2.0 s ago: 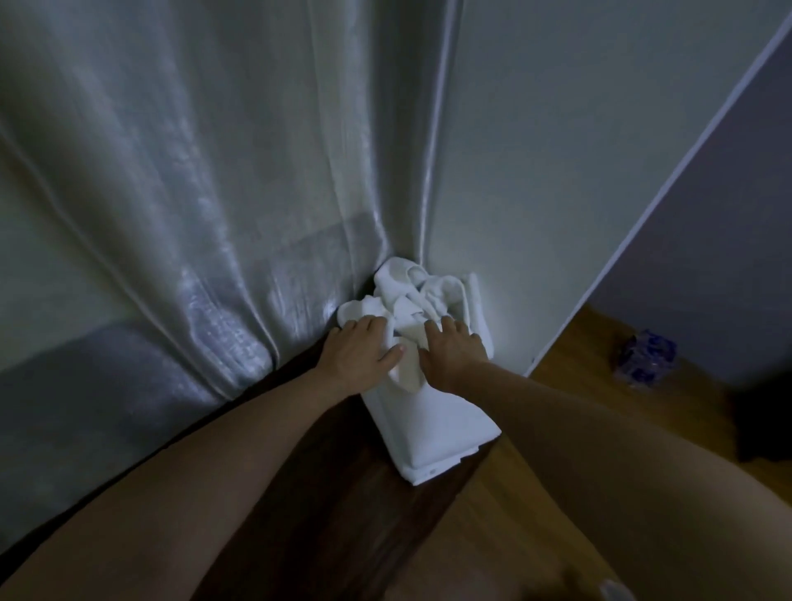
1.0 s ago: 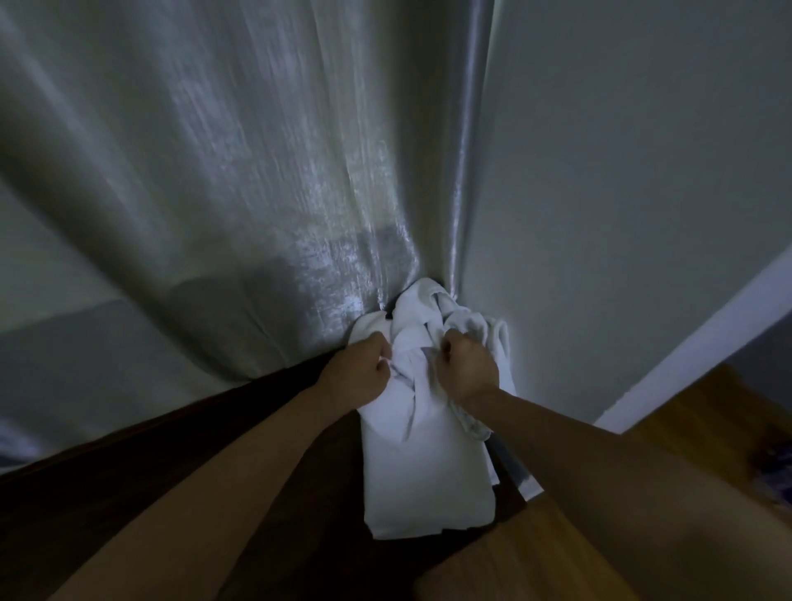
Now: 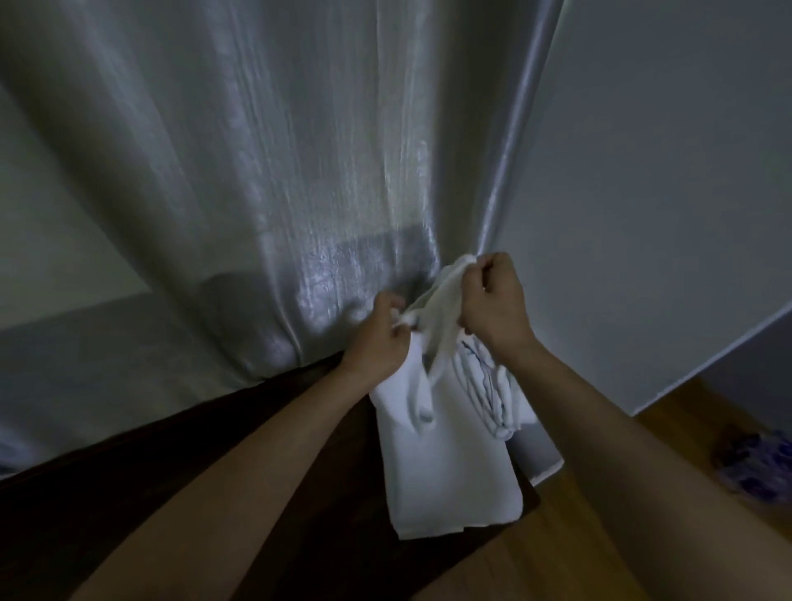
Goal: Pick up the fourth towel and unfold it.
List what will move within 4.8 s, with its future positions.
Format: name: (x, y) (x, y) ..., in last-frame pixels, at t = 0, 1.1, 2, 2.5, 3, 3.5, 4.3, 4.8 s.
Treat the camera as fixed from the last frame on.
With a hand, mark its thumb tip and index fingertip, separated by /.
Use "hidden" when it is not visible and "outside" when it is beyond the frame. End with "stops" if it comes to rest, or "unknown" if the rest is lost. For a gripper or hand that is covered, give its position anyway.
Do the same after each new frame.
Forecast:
white hand towel: (423, 341) (378, 238) outside outside outside outside outside outside
left hand: (404, 322)/(403, 305) (356, 214)/(373, 246) outside unknown
right hand: (474, 265)/(475, 275) (395, 228)/(411, 221) outside outside outside outside outside outside

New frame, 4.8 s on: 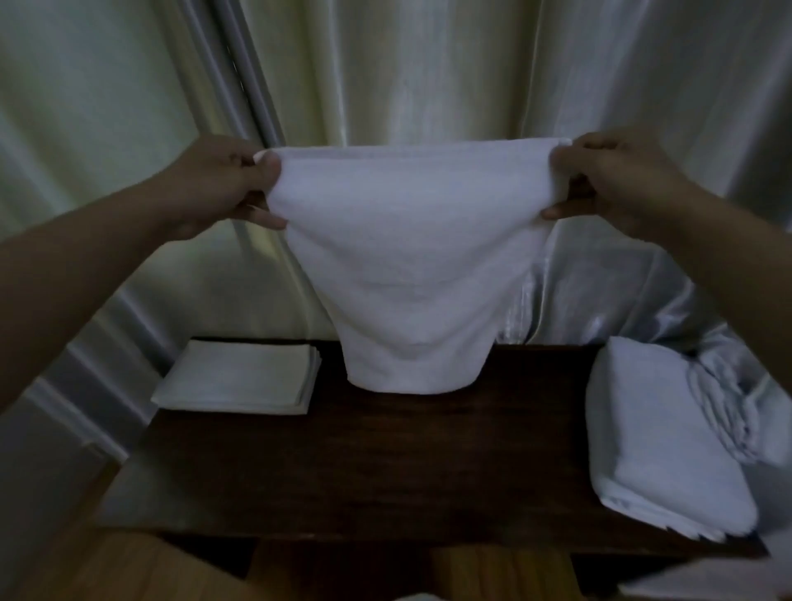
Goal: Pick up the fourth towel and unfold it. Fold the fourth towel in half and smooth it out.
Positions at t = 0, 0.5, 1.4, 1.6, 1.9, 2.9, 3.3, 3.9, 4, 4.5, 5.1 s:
white hand towel: (415, 260) (407, 435) (402, 426) (411, 412) (418, 419) (417, 420) (413, 417) (412, 392) (409, 383) (404, 337) (393, 326)
left hand: (283, 160)/(288, 182) (300, 396)/(298, 414) (325, 377)/(327, 390) (341, 353)/(344, 359) (359, 353)/(345, 365) (362, 361)/(351, 372) (345, 368)/(343, 369) (331, 353)/(332, 346) (329, 346)/(328, 338) (306, 300)/(315, 291) (306, 282)/(306, 281)
right hand: (548, 158)/(557, 176) (522, 394)/(516, 411) (496, 384)/(491, 394) (488, 353)/(485, 363) (480, 354)/(485, 370) (470, 359)/(474, 368) (483, 361)/(481, 364) (500, 348)/(502, 347) (504, 341)/(509, 337) (507, 304)/(508, 298) (490, 282)/(493, 284)

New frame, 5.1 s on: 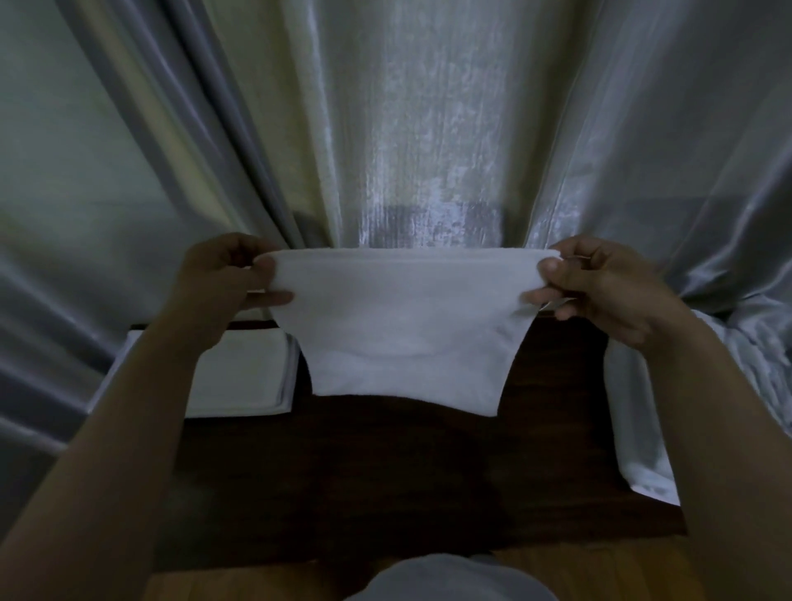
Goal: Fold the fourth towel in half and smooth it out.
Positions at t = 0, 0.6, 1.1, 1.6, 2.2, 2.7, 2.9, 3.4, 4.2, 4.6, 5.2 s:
white hand towel: (406, 325) (400, 308) (402, 312) (417, 272) (409, 434) (404, 466) (403, 440) (404, 418) stops
left hand: (275, 265)/(275, 264) (278, 254)/(275, 249) (288, 263)/(290, 265) (292, 236)/(292, 238) (297, 502)/(305, 502) (291, 536)/(299, 528) (298, 460)/(304, 451) (320, 375)/(312, 368) (326, 373)/(319, 375) (331, 373)/(322, 373) (395, 439)/(381, 388)
right hand: (544, 261)/(541, 259) (524, 248)/(525, 247) (526, 257)/(525, 260) (548, 217)/(541, 223) (520, 491)/(514, 495) (517, 518)/(512, 517) (512, 450)/(506, 449) (485, 374)/(482, 374) (481, 378)/(485, 380) (478, 382)/(486, 384) (426, 424)/(432, 387)

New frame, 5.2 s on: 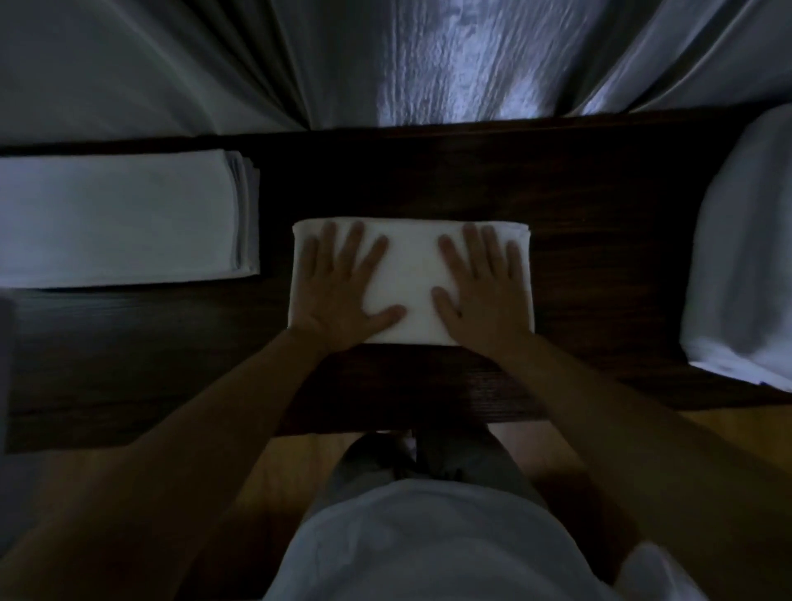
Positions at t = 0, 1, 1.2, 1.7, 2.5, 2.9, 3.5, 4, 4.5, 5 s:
white hand towel: (411, 281) (412, 280) (411, 281) (400, 260) (218, 19) (43, 59) outside (3, 203) (89, 243) (131, 217)
left hand: (398, 309)/(377, 240) (328, 236)/(319, 210) (328, 239)/(319, 217) (276, 243)/(269, 234) unknown
right hand: (439, 290)/(450, 239) (485, 240)/(496, 211) (499, 243)/(506, 218) (529, 230)/(534, 216) outside outside (17, 30)/(47, 53) (110, 136)/(115, 120) (168, 160)/(175, 183) (187, 141)/(227, 161)

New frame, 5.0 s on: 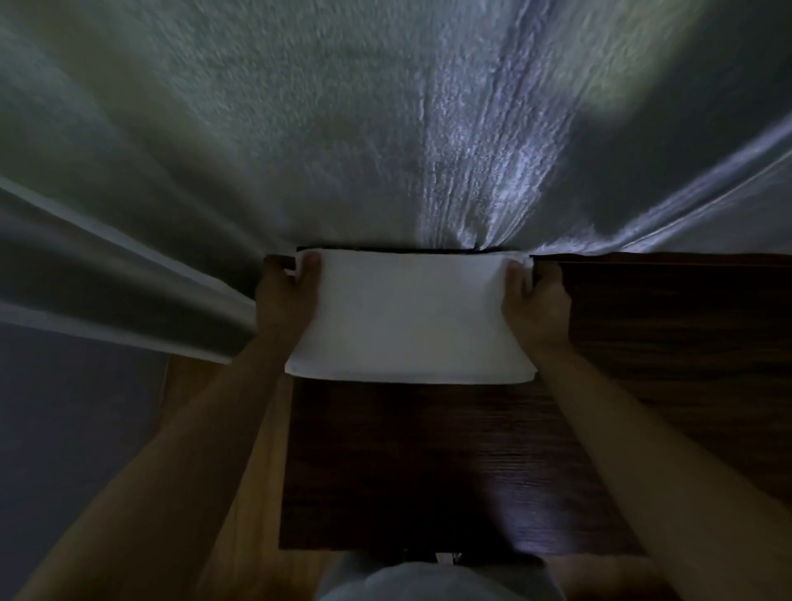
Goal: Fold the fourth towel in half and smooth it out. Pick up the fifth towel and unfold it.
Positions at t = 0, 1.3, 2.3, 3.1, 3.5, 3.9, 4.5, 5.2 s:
left hand: (311, 250)/(296, 265) (385, 324)/(351, 258) (360, 322)/(320, 266) (625, 337)/(608, 292) outside outside outside outside
right hand: (517, 263)/(530, 278) (454, 310)/(466, 262) (481, 328)/(485, 281) (708, 365)/(702, 313) outside outside outside outside

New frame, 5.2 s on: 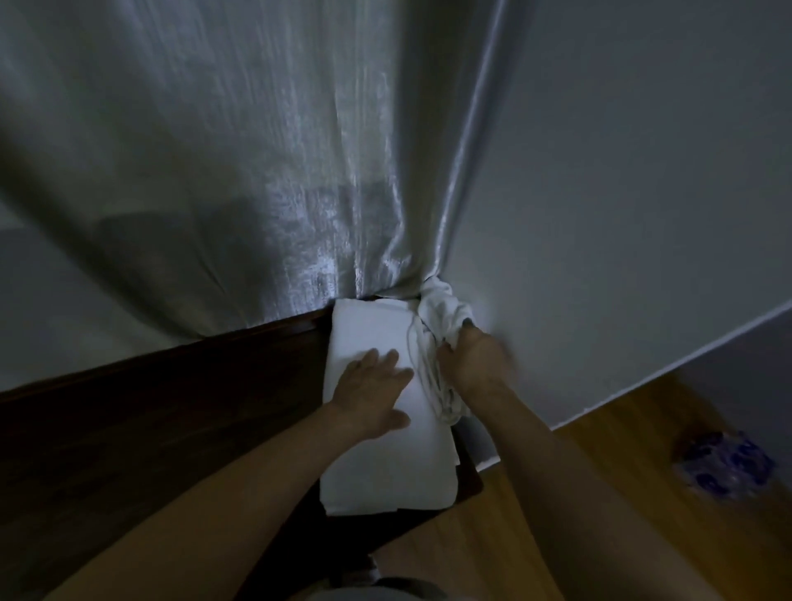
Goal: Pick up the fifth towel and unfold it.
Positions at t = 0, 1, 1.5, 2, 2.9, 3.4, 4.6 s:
white hand towel: (443, 341) (378, 287) (190, 347) (50, 414) outside outside outside
left hand: (409, 417)/(410, 365) (338, 302)/(342, 284) (46, 319)/(55, 292) outside outside unknown
right hand: (443, 337)/(458, 341) (404, 224)/(409, 261) (171, 298)/(205, 310) outside outside outside outside

